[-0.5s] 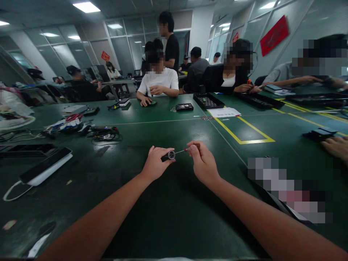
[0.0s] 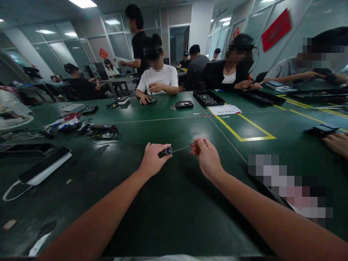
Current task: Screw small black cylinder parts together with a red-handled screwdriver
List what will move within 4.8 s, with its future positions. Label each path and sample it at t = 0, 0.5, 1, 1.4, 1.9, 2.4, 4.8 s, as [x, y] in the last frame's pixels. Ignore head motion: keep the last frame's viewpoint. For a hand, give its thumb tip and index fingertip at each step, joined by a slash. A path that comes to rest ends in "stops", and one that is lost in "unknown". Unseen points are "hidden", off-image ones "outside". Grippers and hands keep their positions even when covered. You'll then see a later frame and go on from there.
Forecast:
small black cylinder with silver rim: [165, 152] [166, 154] [164, 151] [159, 148] [169, 161] hidden hidden
small round metal insert: [169, 150] [171, 153] [174, 162] [174, 162] hidden hidden hidden
left hand: [170, 156]/[171, 146] [171, 158]/[173, 148] [170, 155]/[169, 147] [166, 148]/[165, 147] [174, 164]/[175, 161] [162, 152]/[163, 154] unknown
right hand: [198, 138]/[195, 142] [194, 141]/[190, 145] [195, 141]/[192, 142] [189, 146]/[187, 142] [189, 147]/[186, 142] [189, 147]/[185, 143] [183, 150]/[181, 145]

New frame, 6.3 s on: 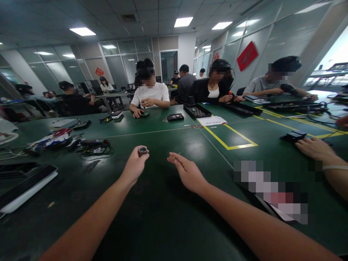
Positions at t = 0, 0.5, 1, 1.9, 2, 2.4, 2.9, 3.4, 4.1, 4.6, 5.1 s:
small black cylinder with silver rim: [143, 152] [162, 166] [161, 166] [161, 166] [161, 166] [161, 165] [161, 166] [162, 166] [160, 165] stops
red-handled screwdriver: [174, 156] [179, 162] [177, 159] [176, 163] [174, 166] [175, 162] [175, 164] [180, 157] [176, 160] stops
small round metal insert: [142, 150] [165, 165] [163, 164] [164, 163] [164, 164] [163, 163] [164, 164] [165, 165] [163, 164] stops
left hand: [148, 154]/[146, 148] [166, 169]/[168, 161] [165, 168]/[167, 159] [166, 168]/[167, 158] [166, 168]/[167, 159] [166, 168]/[167, 159] [166, 168]/[167, 160] [165, 167]/[167, 158] stops
right hand: [174, 160]/[168, 153] [174, 162]/[177, 163] [182, 154]/[181, 152] [175, 162]/[174, 165] [174, 164]/[172, 168] [177, 162]/[174, 162] [178, 163]/[173, 163] [185, 151]/[182, 154] [179, 158]/[177, 158] stops

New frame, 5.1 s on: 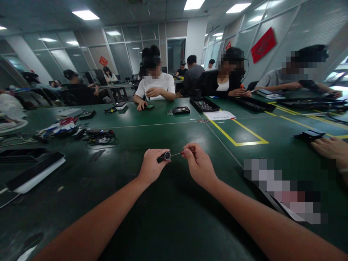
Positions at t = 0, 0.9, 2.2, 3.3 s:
red-handled screwdriver: [182, 152] [185, 154] [187, 149] [187, 142]
left hand: [169, 159]/[170, 151] [169, 160]/[170, 151] [167, 155]/[165, 147] [173, 152]/[174, 152]

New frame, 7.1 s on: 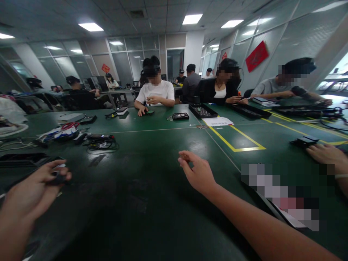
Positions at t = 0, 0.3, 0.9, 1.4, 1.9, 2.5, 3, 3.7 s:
small black cylinder with silver rim: [57, 178] [144, 166] [169, 163] stops
red-handled screwdriver: [182, 157] [187, 155] [187, 157] [184, 157] [183, 160] [183, 161] [183, 158] [204, 177]
left hand: [74, 170]/[79, 161] [148, 159]/[151, 152] [174, 167]/[176, 159] [174, 165]/[174, 155] stops
right hand: [181, 160]/[178, 155] [182, 157]/[185, 159] [190, 155]/[189, 153] [188, 156]/[186, 154] [185, 156]/[182, 160] [187, 157]/[182, 150] [186, 155]/[185, 156] [214, 174]/[209, 177]

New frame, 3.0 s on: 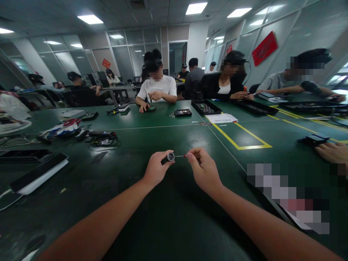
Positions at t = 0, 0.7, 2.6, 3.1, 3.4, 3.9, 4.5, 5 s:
red-handled screwdriver: [186, 156] [209, 177] hidden [189, 155] [190, 155] [188, 157] [194, 155] [192, 153]
right hand: [189, 153]/[188, 154] [219, 175]/[214, 177] unknown

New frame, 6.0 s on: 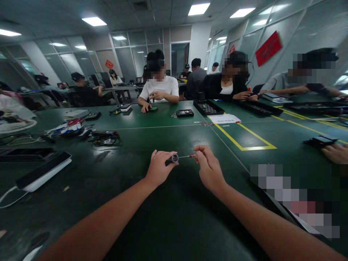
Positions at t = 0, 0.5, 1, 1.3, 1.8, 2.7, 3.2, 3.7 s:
right hand: [198, 151]/[193, 152] [203, 145]/[199, 151] [202, 146]/[197, 148] [198, 149]/[194, 150] [196, 151]/[193, 152] [196, 151]/[193, 152] [194, 152]/[192, 153] [197, 150]/[194, 151]

